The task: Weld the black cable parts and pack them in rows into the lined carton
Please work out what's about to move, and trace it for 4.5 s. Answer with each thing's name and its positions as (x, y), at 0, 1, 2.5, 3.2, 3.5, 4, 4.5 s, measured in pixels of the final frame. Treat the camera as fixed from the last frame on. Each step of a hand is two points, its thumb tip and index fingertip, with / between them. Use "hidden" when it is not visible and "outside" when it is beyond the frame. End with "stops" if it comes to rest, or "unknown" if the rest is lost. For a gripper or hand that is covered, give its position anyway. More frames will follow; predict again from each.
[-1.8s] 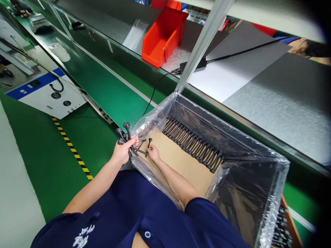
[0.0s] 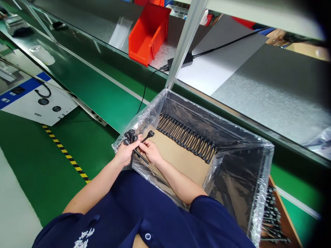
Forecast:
small bunch of black cable parts: (132, 142) (128, 143) (123, 136) (127, 136) (128, 136) (130, 138) (142, 138)
black cable part: (146, 138) (141, 146) hidden hidden hidden hidden hidden
black cable part: hidden hidden (156, 139) (146, 149) (142, 149) (142, 149) hidden
left hand: (141, 142)/(141, 137) (135, 143)/(134, 138) (129, 134)/(128, 131) (131, 134)/(131, 129) (133, 135)/(133, 130) (135, 137)/(136, 132) (149, 143)/(148, 139)
right hand: (138, 145)/(138, 148) (137, 148)/(141, 148) (157, 132)/(157, 137) (142, 154)/(142, 155) (139, 154)/(140, 154) (142, 152)/(140, 151) (145, 148)/(146, 143)

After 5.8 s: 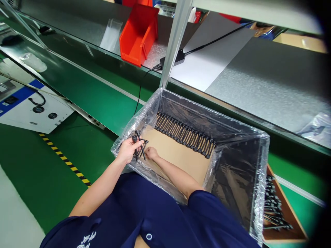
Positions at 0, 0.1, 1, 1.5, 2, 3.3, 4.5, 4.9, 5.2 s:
large bunch of black cable parts: hidden hidden hidden hidden hidden hidden (277, 198) (267, 189) (271, 193)
black cable part: hidden hidden (152, 153) (145, 151) hidden hidden hidden hidden hidden
left hand: (143, 142)/(142, 138) (143, 142)/(142, 138) (138, 140)/(139, 138) (142, 142)/(141, 140) (143, 143)/(141, 140) (144, 143)/(142, 140) (137, 136)/(138, 133) unknown
right hand: (143, 151)/(145, 152) (145, 148)/(147, 151) (152, 154)/(152, 155) (144, 152)/(144, 152) (147, 148)/(145, 148) unknown

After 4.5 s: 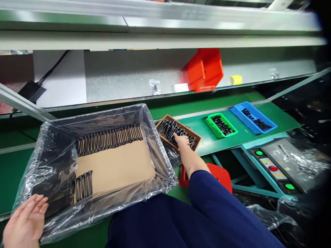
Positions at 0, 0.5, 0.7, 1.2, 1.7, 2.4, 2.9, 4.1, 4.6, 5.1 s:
large bunch of black cable parts: (181, 134) (178, 132) (180, 133) (187, 130) (189, 112) (75, 169) (31, 190) (41, 185) (53, 181) (50, 181)
black cable part: hidden hidden hidden hidden hidden hidden hidden hidden (74, 177) (103, 175)
right hand: (174, 133)/(187, 138) (170, 134)/(182, 138) (173, 135)/(177, 137) (179, 131)/(183, 131) (175, 119)/(178, 117) (83, 184)/(82, 170) unknown

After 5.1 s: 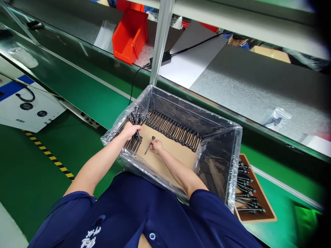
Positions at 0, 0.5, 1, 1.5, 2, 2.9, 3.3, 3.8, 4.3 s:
black cable part: (149, 145) (142, 146) hidden hidden hidden hidden hidden hidden hidden
black cable part: hidden hidden hidden (155, 132) (144, 148) hidden hidden hidden hidden
black cable part: hidden hidden hidden hidden hidden (146, 131) (152, 142) (145, 147) hidden
right hand: (150, 139)/(153, 141) (141, 144)/(143, 143) (143, 136)/(144, 136) (152, 133)/(152, 134) (142, 151)/(141, 153) (144, 130)/(143, 130) (151, 137)/(154, 139) (143, 147)/(146, 145) (146, 135)/(146, 137)

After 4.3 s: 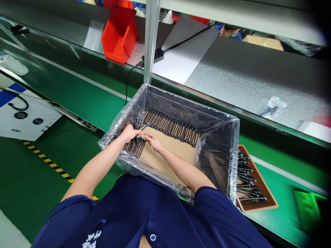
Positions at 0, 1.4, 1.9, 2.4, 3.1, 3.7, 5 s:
black cable part: (144, 136) (146, 148) (146, 148) hidden hidden hidden hidden
black cable part: hidden hidden (141, 132) (148, 135) (150, 145) (152, 147) (148, 150)
right hand: (144, 136)/(144, 137) (144, 149)/(146, 149) (146, 146)/(147, 146) (152, 129)/(151, 131) (146, 150)/(146, 151) (147, 154)/(147, 154) (147, 148)/(148, 150)

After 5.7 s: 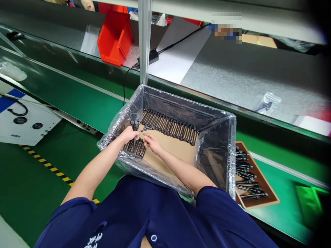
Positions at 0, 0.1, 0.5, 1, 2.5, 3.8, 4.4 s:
black cable part: (144, 131) (145, 131) (147, 131) (156, 140) hidden hidden hidden
black cable part: hidden hidden hidden hidden (149, 133) (152, 152) (149, 152)
right hand: (143, 136)/(143, 138) (144, 132)/(145, 135) (147, 129)/(149, 132) (157, 136)/(158, 138) (143, 136)/(143, 135) (151, 156)/(149, 154) (147, 155)/(147, 155)

